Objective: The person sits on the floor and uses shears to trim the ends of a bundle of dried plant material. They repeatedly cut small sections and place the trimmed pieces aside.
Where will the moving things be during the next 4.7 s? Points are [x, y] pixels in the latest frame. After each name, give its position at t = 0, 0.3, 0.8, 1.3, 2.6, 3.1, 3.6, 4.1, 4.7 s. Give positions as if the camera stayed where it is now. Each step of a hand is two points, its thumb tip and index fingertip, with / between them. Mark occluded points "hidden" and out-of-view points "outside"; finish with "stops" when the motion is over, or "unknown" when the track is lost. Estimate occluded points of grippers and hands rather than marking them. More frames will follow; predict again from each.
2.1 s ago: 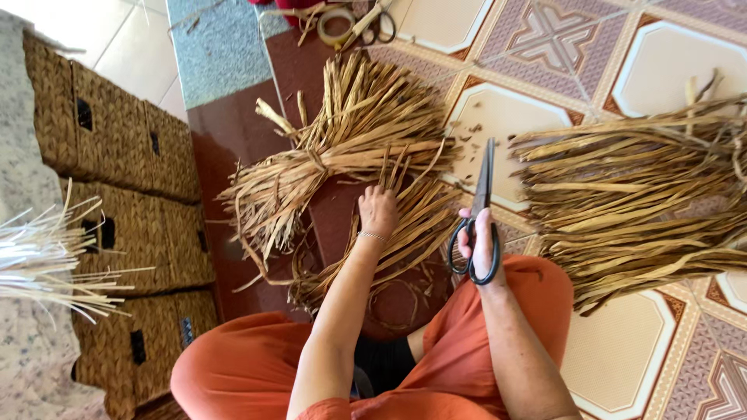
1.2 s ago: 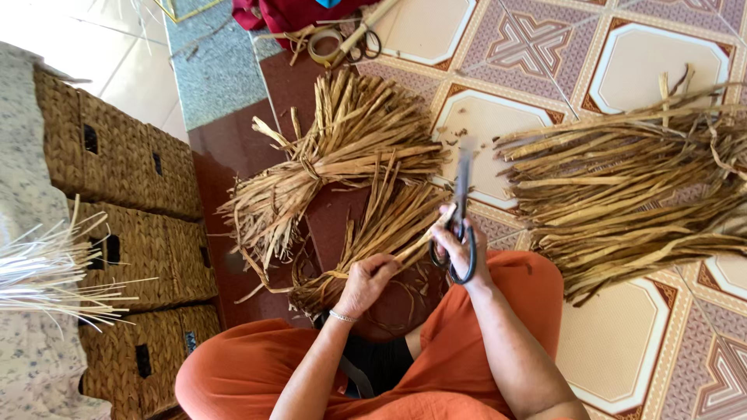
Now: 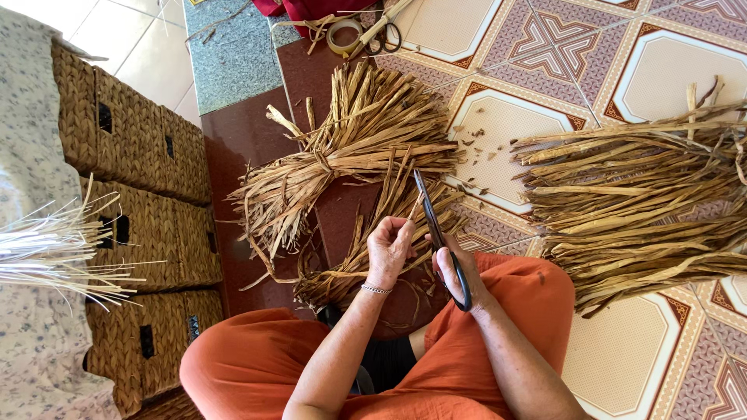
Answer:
large black-handled shears: [437, 233] [439, 237] [501, 222] [455, 229] [439, 235] [463, 230] [511, 224] [454, 227] [438, 234]
left hand: [411, 223]/[411, 227] [408, 224]/[408, 229] [424, 231]/[416, 229] [412, 212]/[415, 216] [412, 218]/[417, 224] [402, 220]/[408, 224] [429, 225]/[424, 223] [414, 212]/[412, 211] [413, 221]/[409, 218]
right hand: [441, 247]/[428, 237] [445, 248]/[430, 246] [516, 226]/[480, 220] [464, 233]/[445, 221] [446, 244]/[426, 236] [479, 235]/[447, 235] [529, 227]/[489, 219] [455, 232]/[444, 227] [439, 246]/[437, 232]

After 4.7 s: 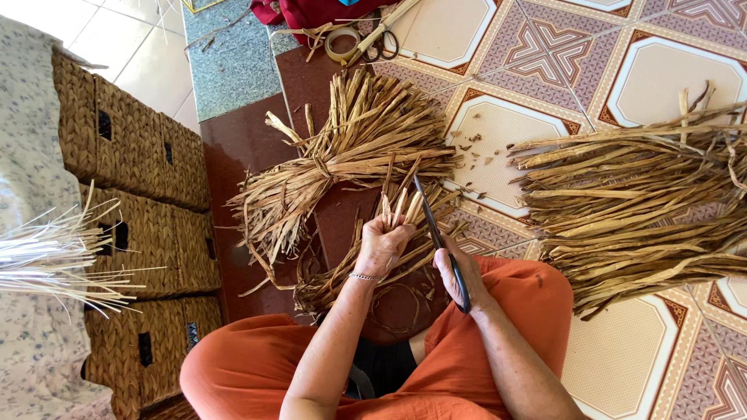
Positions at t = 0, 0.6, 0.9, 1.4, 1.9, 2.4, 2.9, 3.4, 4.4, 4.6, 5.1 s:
large black-handled shears: [437, 238] [434, 241] [434, 243] [459, 236] [523, 225] [447, 233] [436, 240] [434, 245] [486, 228] [472, 227] [442, 232]
left hand: [412, 225]/[408, 223] [412, 228]/[408, 229] [410, 227]/[406, 224] [401, 223]/[403, 216] [448, 250]/[435, 242] [405, 227]/[408, 220] [404, 226]/[406, 232] [404, 228]/[407, 229] [417, 212]/[409, 216] [408, 211]/[408, 210] [404, 229]/[404, 229]
right hand: [438, 250]/[435, 236] [437, 254]/[433, 241] [434, 255]/[435, 242] [470, 236]/[447, 242] [542, 229]/[503, 220] [452, 237]/[437, 231] [440, 252]/[432, 239] [438, 254]/[432, 254] [495, 229]/[466, 229] [478, 229]/[455, 230] [446, 243]/[437, 233]

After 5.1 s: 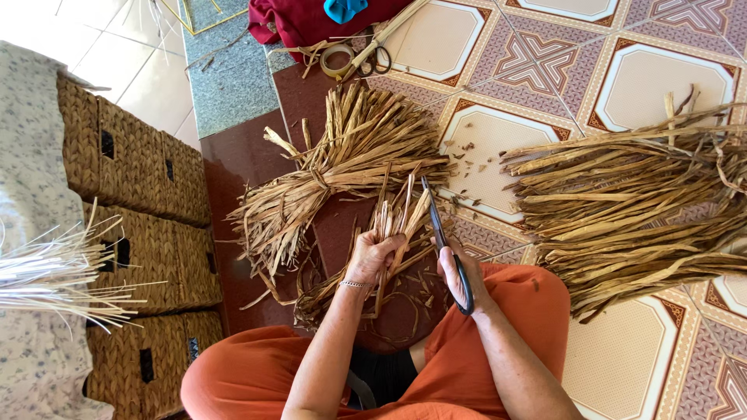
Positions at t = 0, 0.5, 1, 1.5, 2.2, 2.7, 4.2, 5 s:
large black-handled shears: [440, 239] [464, 232] [479, 228] [478, 228] [466, 236] [481, 232] [435, 245] [505, 234]
small bunch of dried stalks: [383, 246] [392, 257] [399, 269] [398, 269] [367, 257] [307, 255] [379, 248] [384, 263]
left hand: [402, 237]/[402, 237] [414, 253]/[414, 253] [415, 273]/[417, 270] [418, 273]/[415, 269] [379, 250]/[390, 259] [324, 252]/[315, 231] [398, 241]/[405, 245] [415, 252]/[407, 238]
right hand: [444, 250]/[436, 241] [447, 246]/[448, 232] [443, 247]/[460, 220] [444, 251]/[457, 222] [438, 251]/[450, 229] [457, 242]/[465, 231] [440, 255]/[427, 243] [521, 235]/[482, 229]

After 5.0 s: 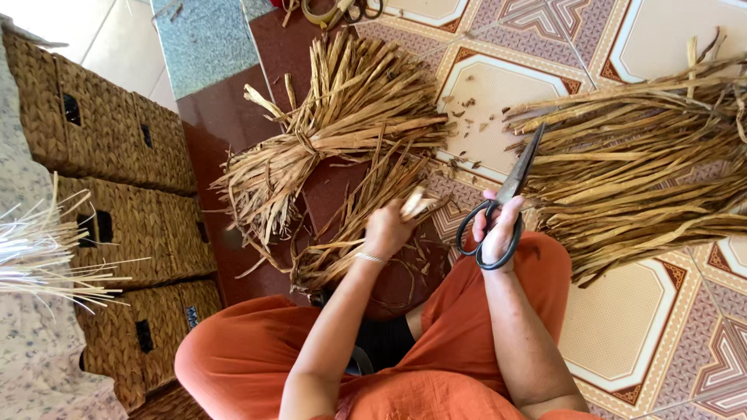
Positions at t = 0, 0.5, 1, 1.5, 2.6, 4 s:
large black-handled shears: [504, 198] [478, 202] [427, 218] [435, 217] [430, 213] [423, 216]
small bunch of dried stalks: [379, 230] [386, 215] [372, 213] [375, 212] [365, 205] [366, 212]
left hand: [411, 218]/[402, 204] [424, 199]/[417, 193] [398, 197]/[399, 198] [395, 197]/[401, 198] [394, 188]/[395, 189] [392, 197]/[396, 201]
right hand: [521, 198]/[481, 193] [485, 203]/[462, 200] [428, 229]/[426, 215] [444, 228]/[425, 227] [431, 220]/[428, 218] [430, 228]/[417, 217]

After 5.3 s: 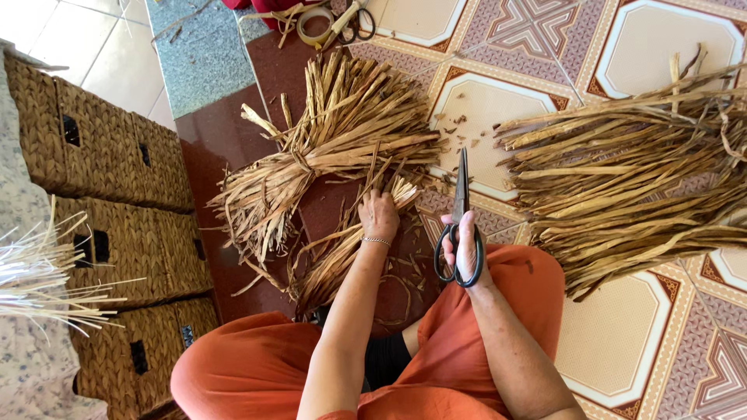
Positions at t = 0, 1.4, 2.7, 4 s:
large black-handled shears: [461, 216] [468, 213] [424, 226] [450, 219]
left hand: [390, 203]/[388, 196] [377, 209]/[371, 201] [395, 219]/[397, 218] [398, 207]/[394, 204]
right hand: [471, 215]/[444, 220] [476, 213]/[448, 217] [427, 237]/[420, 231] [453, 221]/[435, 223]

